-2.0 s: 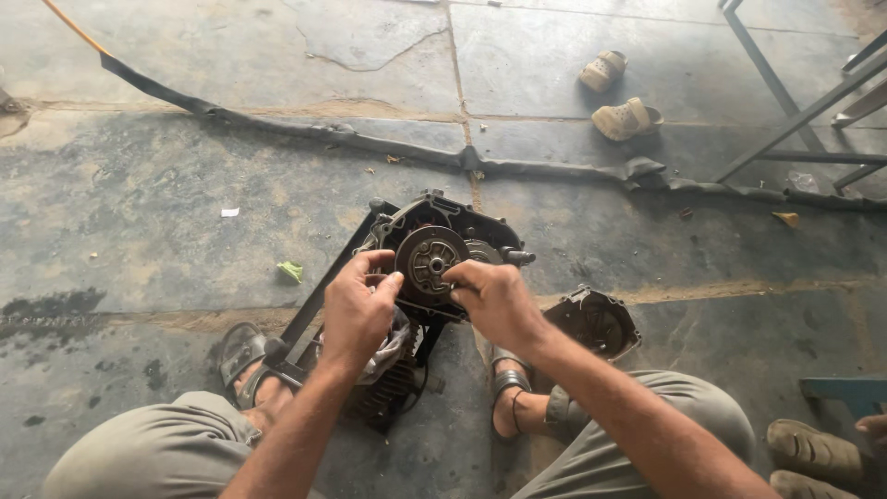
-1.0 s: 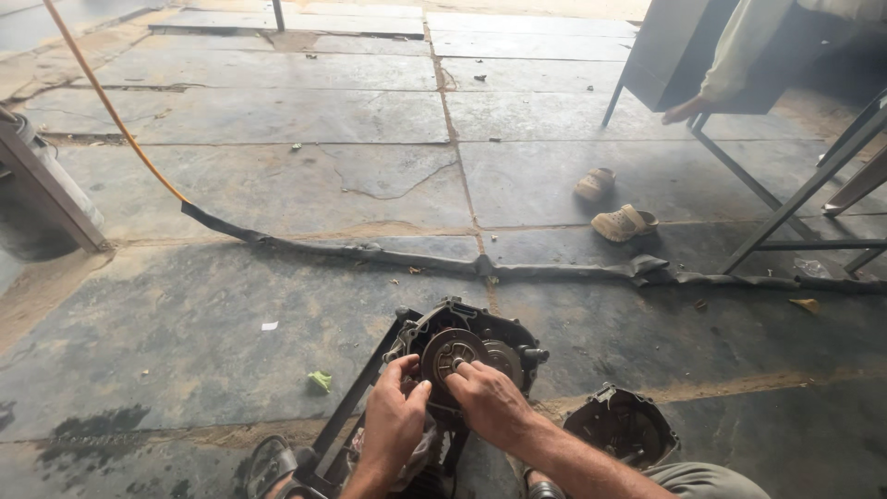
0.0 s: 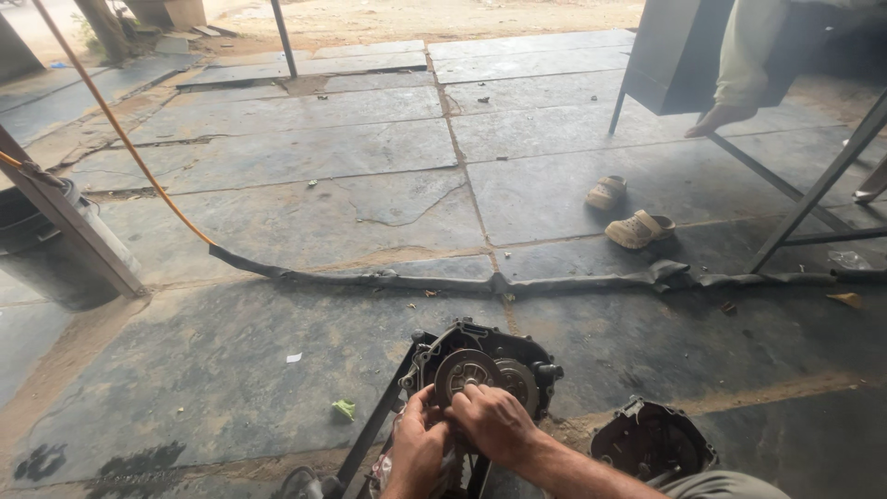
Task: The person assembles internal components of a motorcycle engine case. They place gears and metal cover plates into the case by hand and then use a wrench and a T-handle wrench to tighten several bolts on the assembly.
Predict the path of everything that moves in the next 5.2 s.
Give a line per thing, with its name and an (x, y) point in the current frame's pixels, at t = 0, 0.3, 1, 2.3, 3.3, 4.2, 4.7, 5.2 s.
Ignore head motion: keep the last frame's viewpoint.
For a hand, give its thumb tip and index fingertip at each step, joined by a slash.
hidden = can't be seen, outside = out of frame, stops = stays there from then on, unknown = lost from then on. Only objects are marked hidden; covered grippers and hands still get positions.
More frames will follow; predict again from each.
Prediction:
right hand: (450, 411)/(465, 412) (475, 428)/(470, 419) (449, 408)/(476, 410) (463, 419)/(471, 412) stops

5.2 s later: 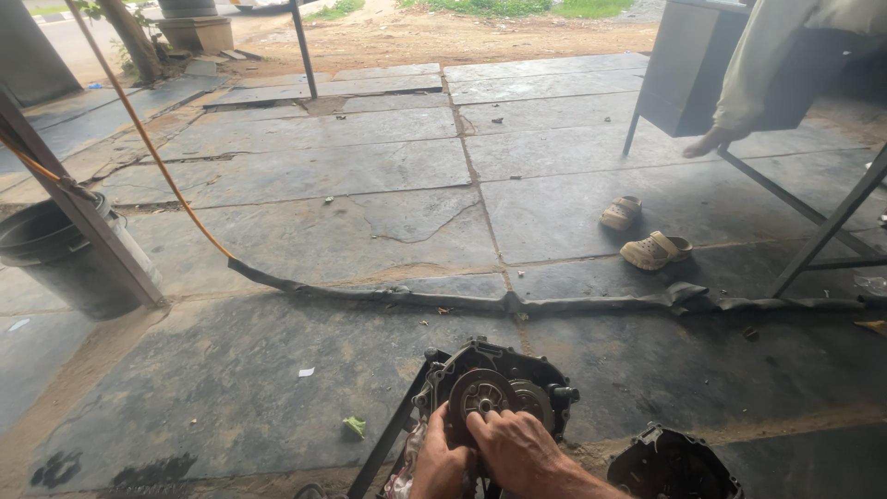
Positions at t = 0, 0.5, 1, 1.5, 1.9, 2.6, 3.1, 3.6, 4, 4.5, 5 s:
left hand: (470, 449)/(453, 402) (472, 448)/(455, 402) (473, 449)/(457, 402) (472, 449)/(454, 402) (474, 450)/(457, 402) (474, 447)/(454, 404) (483, 428)/(450, 388) (487, 430)/(475, 425) (483, 448)/(481, 440) (448, 450)/(445, 440) (463, 465)/(462, 458)
right hand: (481, 438)/(487, 431) (483, 434)/(487, 430) (479, 433)/(490, 433) (478, 439)/(488, 434) (477, 438)/(490, 437) (482, 432)/(488, 429) (500, 430)/(503, 426) (548, 369)/(569, 366) (800, 457)/(809, 464) outside outside

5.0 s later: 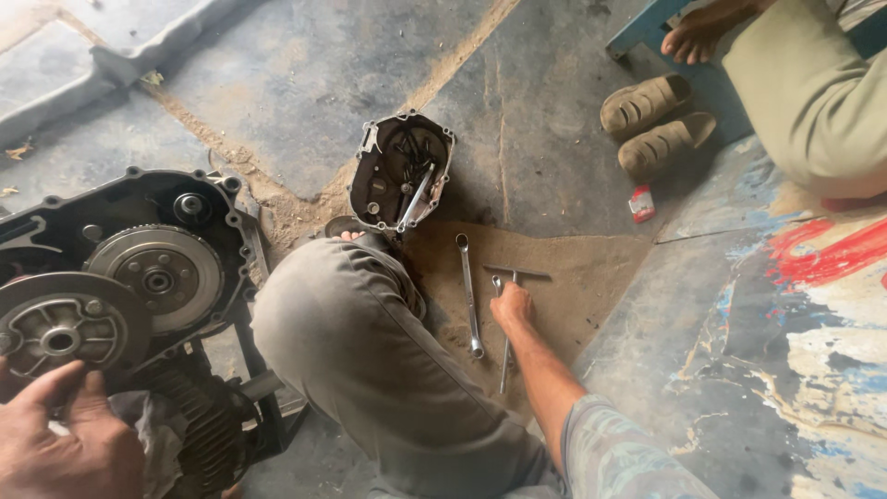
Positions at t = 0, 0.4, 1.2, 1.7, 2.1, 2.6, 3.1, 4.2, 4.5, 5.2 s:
silver ring wrench: (502, 319) (500, 317) (498, 314) (417, 237) outside (93, 446) (95, 420) (186, 431) (172, 478) (119, 364)
left hand: (89, 400)/(83, 393) (116, 384)/(98, 376) (82, 406)/(64, 392) (61, 443)/outside (80, 471)/(15, 424) (94, 489)/outside (98, 460)/outside (115, 418)/outside (105, 415)/outside (131, 410)/outside
right hand: (497, 297)/(504, 289) (458, 231)/(467, 228) (492, 307)/(501, 301) (474, 217)/(472, 211) outside (41, 421)/(22, 415) (71, 412)/(44, 398) (128, 417)/(155, 420) (115, 437)/(135, 451) (73, 392)/(117, 368)

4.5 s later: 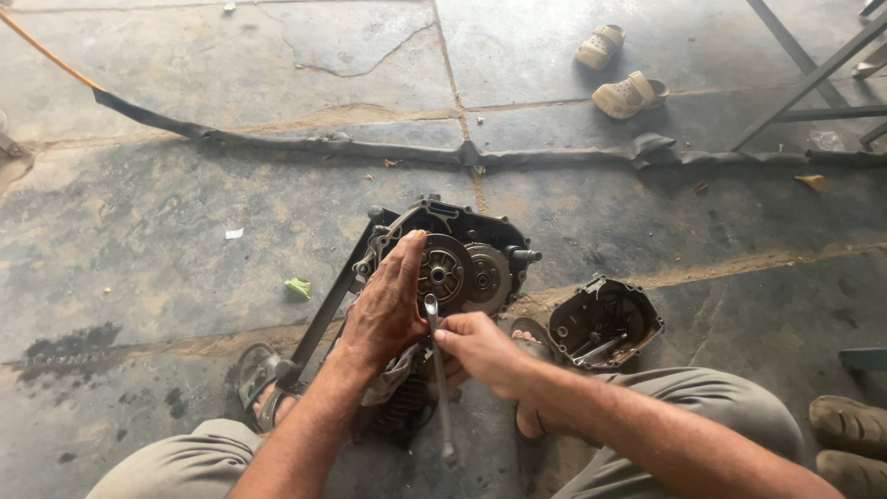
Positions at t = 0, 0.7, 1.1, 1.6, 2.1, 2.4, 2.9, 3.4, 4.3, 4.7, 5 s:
silver ring wrench: (439, 377) (497, 300) (502, 289) (486, 329) (479, 349) (478, 351) (477, 352) (495, 323) (488, 281) (479, 304) (469, 312)
left hand: (434, 317)/(417, 233) (444, 325)/(415, 233) (447, 328)/(418, 233) (451, 317)/(418, 229) (451, 314)/(417, 232) (452, 315)/(418, 232) (449, 312)/(420, 233) (449, 320)/(413, 225) (416, 254)/(411, 245) (421, 243)/(415, 244) (410, 238)/(416, 249)
right hand: (434, 331)/(426, 347) (464, 295)/(471, 300) (463, 293)/(473, 296) (458, 307)/(477, 323) (451, 315)/(463, 335) (448, 314)/(461, 335) (448, 313)/(460, 332) (477, 313)/(474, 323) (467, 272)/(469, 273) (455, 276)/(464, 288) (449, 279)/(453, 295)

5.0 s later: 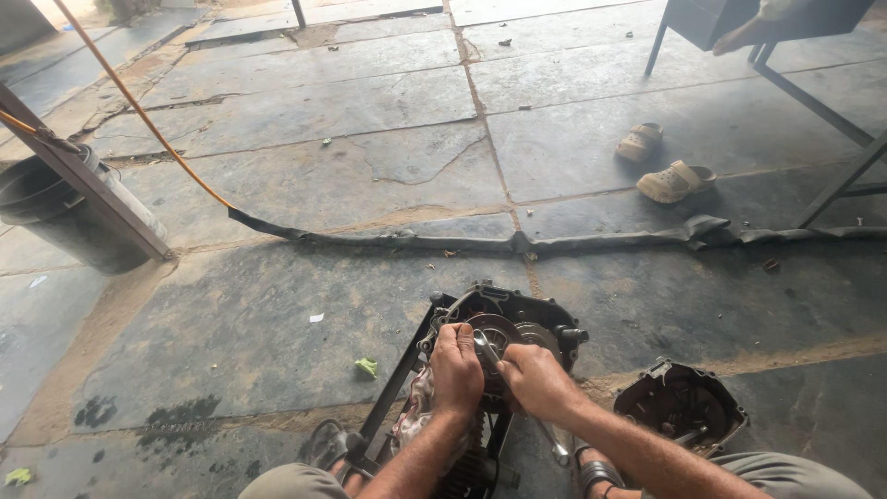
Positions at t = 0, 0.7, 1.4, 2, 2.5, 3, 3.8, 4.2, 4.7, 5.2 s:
silver ring wrench: (520, 394) (519, 395) (602, 372) (570, 370) (547, 406) (566, 365) (557, 393) (534, 419) (560, 394) (571, 369)
left hand: (464, 322)/(469, 332) (464, 322)/(470, 332) (476, 359)/(459, 334) (473, 357)/(461, 333) (474, 355)/(463, 332) (473, 355)/(462, 333) (474, 353)/(463, 331) (477, 349)/(465, 329) (490, 358)/(452, 318) (516, 396)/(471, 317)
right hand: (500, 361)/(504, 377) (500, 360)/(496, 376) (581, 359)/(586, 370) (548, 359)/(552, 372) (534, 377)/(533, 393) (543, 355)/(543, 367) (532, 365)/(540, 385) (523, 373)/(516, 393) (536, 362)/(533, 384) (536, 353)/(544, 367)

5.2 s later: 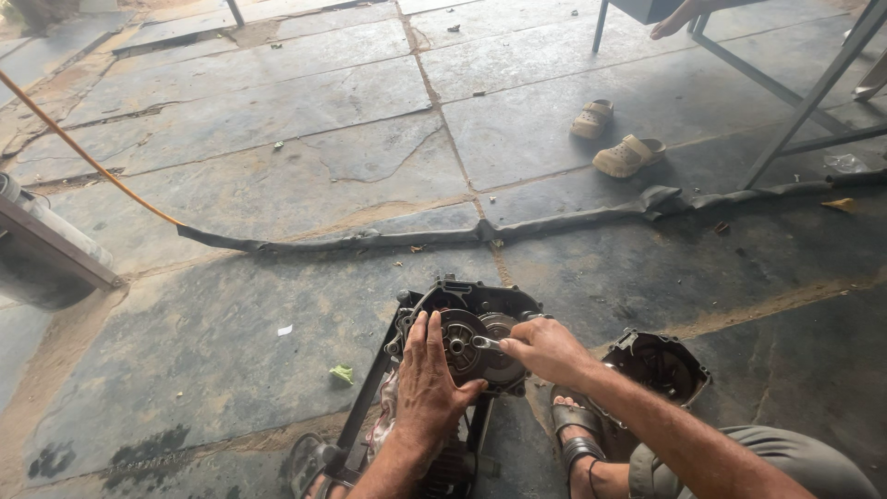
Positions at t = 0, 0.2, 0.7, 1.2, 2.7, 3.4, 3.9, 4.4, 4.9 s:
silver ring wrench: (538, 355) (541, 346) (542, 353) (539, 355) (527, 369) (520, 386) (511, 409) (518, 386) (513, 360)
left hand: (486, 388)/(433, 315) (486, 391)/(436, 311) (488, 383)/(458, 307) (489, 374)/(462, 312) (460, 377)/(450, 321) (459, 415)/(427, 320) (468, 403)/(429, 315) (475, 396)/(431, 314) (483, 401)/(431, 312)
right hand: (503, 343)/(512, 356) (501, 340)/(514, 352) (496, 343)/(511, 357) (496, 341)/(513, 361) (498, 359)/(512, 374) (480, 375)/(495, 396) (470, 380)/(481, 403) (476, 363)/(489, 385) (468, 337)/(483, 364)

